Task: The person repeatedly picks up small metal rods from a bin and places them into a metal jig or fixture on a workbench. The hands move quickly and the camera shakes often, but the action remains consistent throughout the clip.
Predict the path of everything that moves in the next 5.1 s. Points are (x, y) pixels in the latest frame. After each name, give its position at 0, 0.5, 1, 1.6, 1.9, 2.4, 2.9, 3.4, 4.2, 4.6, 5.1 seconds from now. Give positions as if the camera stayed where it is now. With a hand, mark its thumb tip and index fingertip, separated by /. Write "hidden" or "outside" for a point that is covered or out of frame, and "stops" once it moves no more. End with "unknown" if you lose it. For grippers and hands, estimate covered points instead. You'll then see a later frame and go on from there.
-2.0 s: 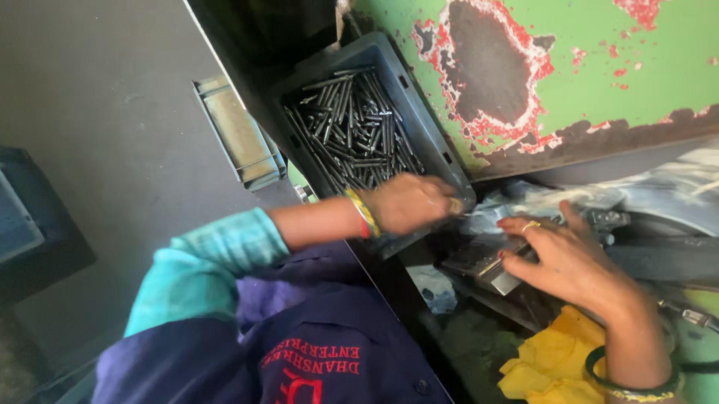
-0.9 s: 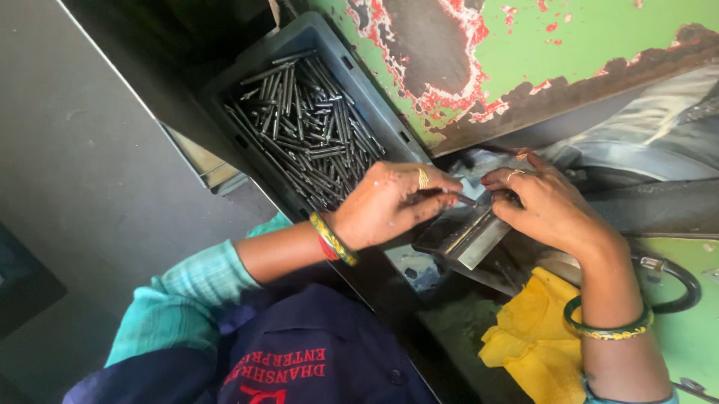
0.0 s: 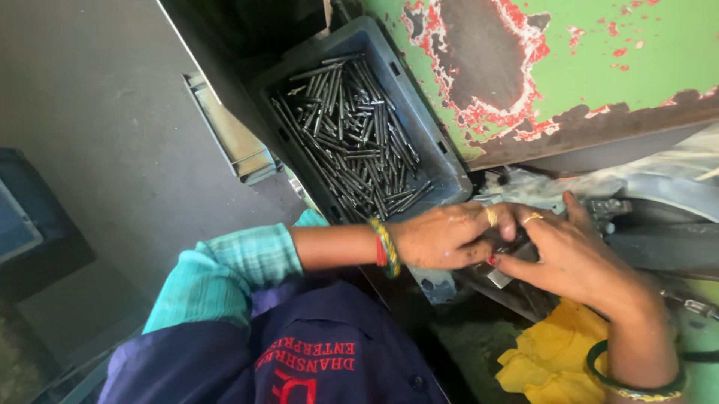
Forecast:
small metal rod: hidden hidden hidden hidden hidden hidden hidden (425, 219) (490, 249) (504, 245) hidden
left hand: (488, 252)/(506, 229) (372, 192)/(371, 191) (426, 203)/(432, 189) (502, 233)/(503, 229) (502, 219)/(511, 199) (420, 199)/(431, 191) (367, 219)/(375, 213) (445, 207)/(439, 197) (501, 253)/(494, 236) (496, 236)/(504, 233) (455, 210)/(457, 195)
right hand: (497, 260)/(506, 220) (506, 242)/(509, 206) (522, 227)/(521, 203) (534, 212)/(525, 197) (542, 209)/(537, 182) (491, 255)/(506, 195) (488, 253)/(500, 193) (512, 231)/(522, 190) (529, 218)/(523, 187) (543, 205)/(528, 184) (491, 253)/(505, 192)

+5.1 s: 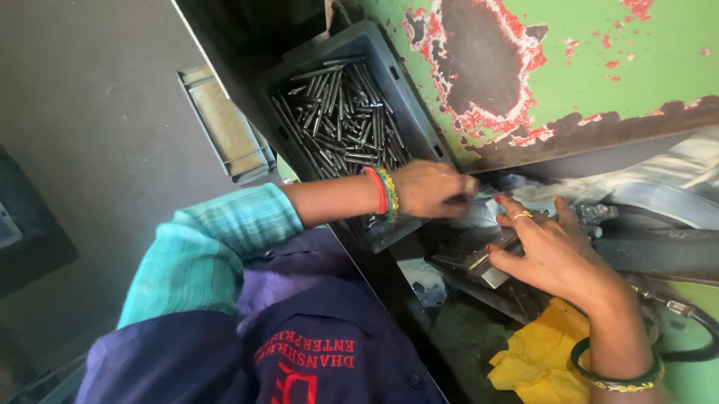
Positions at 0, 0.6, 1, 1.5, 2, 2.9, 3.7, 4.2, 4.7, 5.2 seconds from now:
small metal rod: hidden hidden (478, 224) (498, 250) hidden hidden hidden hidden hidden hidden
left hand: (456, 211)/(458, 196) (405, 191)/(410, 183) (487, 210)/(493, 209) (496, 254)/(514, 230) (505, 219)/(514, 203) (393, 173)/(396, 172) (489, 257)/(487, 239) (480, 259)/(502, 227) (415, 195)/(420, 190) (405, 190)/(402, 189)
right hand: (491, 252)/(505, 193) (516, 237)/(522, 200) (523, 226)/(523, 195) (539, 213)/(527, 192) (510, 236)/(525, 170) (516, 236)/(524, 194) (533, 218)/(523, 194) (521, 244)/(529, 193) (504, 246)/(507, 199) (512, 239)/(522, 202)

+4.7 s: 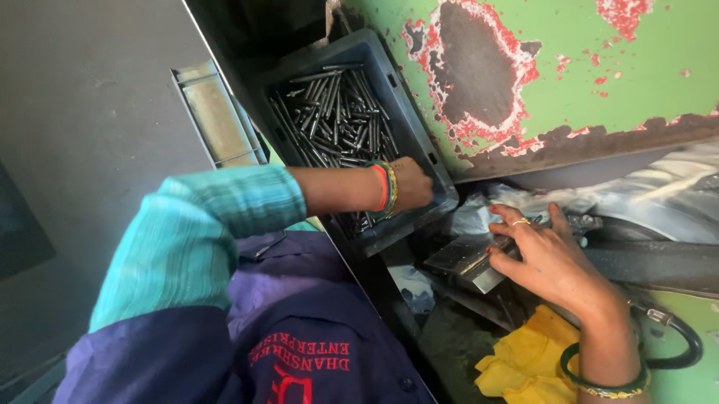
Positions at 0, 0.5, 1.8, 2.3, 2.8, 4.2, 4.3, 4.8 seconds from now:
left hand: (406, 201)/(410, 197) (395, 196)/(393, 194) (464, 270)/(480, 264) (418, 202)/(423, 200) (386, 208)/(389, 200) (473, 225)/(490, 208) (472, 216)/(480, 200) (381, 207)/(386, 202)
right hand: (491, 255)/(495, 209) (499, 248)/(509, 213) (524, 237)/(518, 207) (487, 257)/(495, 215) (495, 250)/(504, 213) (472, 265)/(501, 188) (455, 286)/(489, 195) (469, 277)/(475, 223)

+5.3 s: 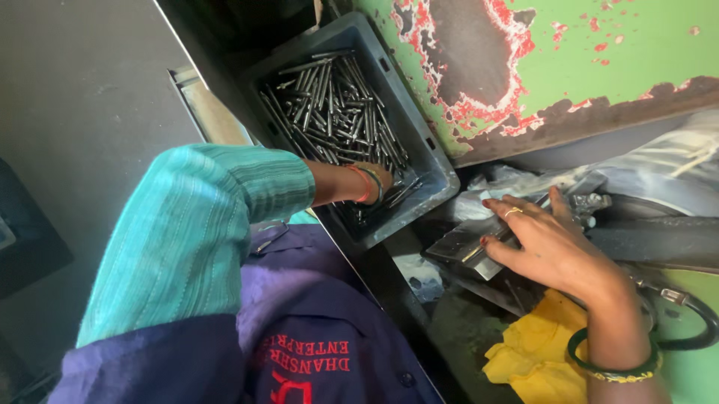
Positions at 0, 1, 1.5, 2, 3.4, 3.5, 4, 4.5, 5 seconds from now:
small metal rod: hidden (445, 157) (492, 240) hidden hidden hidden hidden hidden hidden
small metal rod: hidden hidden hidden hidden (456, 210) (462, 233) (488, 245) hidden hidden
left hand: (375, 192)/(381, 183) (426, 181)/(424, 166) (469, 254)/(477, 241) (490, 241)/(506, 232) (463, 198)/(461, 190) (477, 216)/(472, 209) (489, 236)/(498, 221) (484, 228)/(487, 206) (372, 154)/(370, 155)
right hand: (488, 243)/(494, 200) (508, 229)/(504, 207) (523, 217)/(509, 198) (524, 212)/(515, 184) (510, 221)/(513, 190) (513, 218)/(513, 187) (526, 208)/(517, 183) (483, 253)/(496, 226) (500, 236)/(503, 214)

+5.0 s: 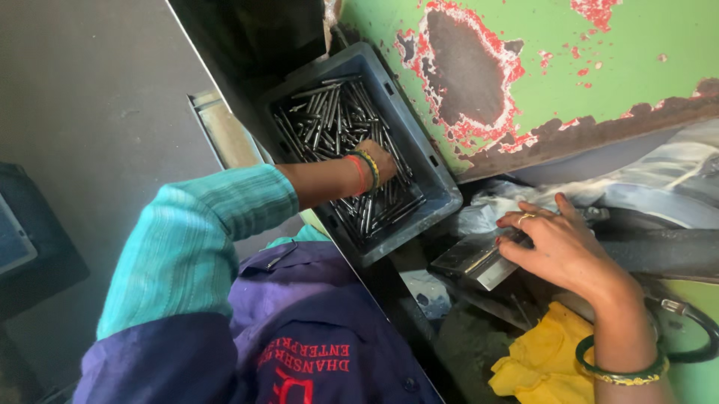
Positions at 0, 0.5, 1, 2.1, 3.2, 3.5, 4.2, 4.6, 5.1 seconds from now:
left hand: (381, 172)/(379, 172) (373, 181)/(377, 177) (483, 235)/(483, 231) (368, 204)/(370, 201) (488, 260)/(490, 230) (483, 236)/(490, 221) (375, 204)/(377, 201) (425, 202)/(425, 198) (490, 252)/(496, 250)
right hand: (503, 249)/(507, 228) (513, 237)/(511, 221) (524, 224)/(515, 214) (500, 257)/(505, 224) (508, 232)/(505, 221) (494, 254)/(513, 206) (496, 265)/(502, 232) (505, 251)/(508, 230) (511, 237)/(509, 220)

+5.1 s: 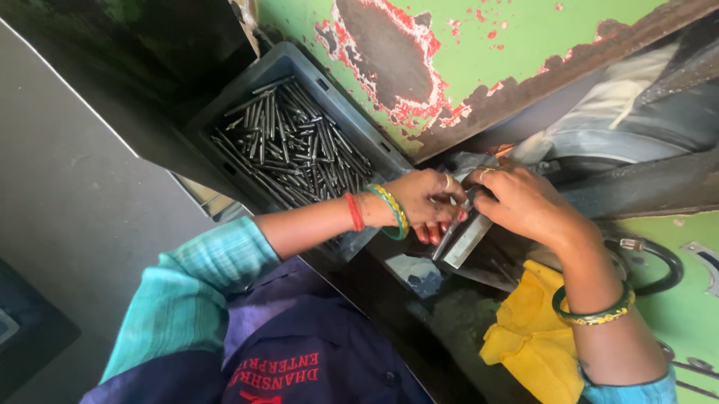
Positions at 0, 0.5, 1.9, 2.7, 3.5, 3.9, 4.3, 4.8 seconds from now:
left hand: (460, 218)/(466, 214) (451, 212)/(452, 186) (457, 210)/(464, 202) (460, 195)/(462, 169) (338, 190)/(340, 187) (328, 200)/(330, 197) (349, 193)/(349, 180) (381, 166)/(382, 161)
right hand: (478, 199)/(474, 182) (467, 218)/(472, 166) (482, 197)/(475, 174) (447, 242)/(451, 191) (469, 219)/(474, 181) (468, 219)/(473, 181) (469, 220)/(470, 183) (465, 211)/(463, 184)

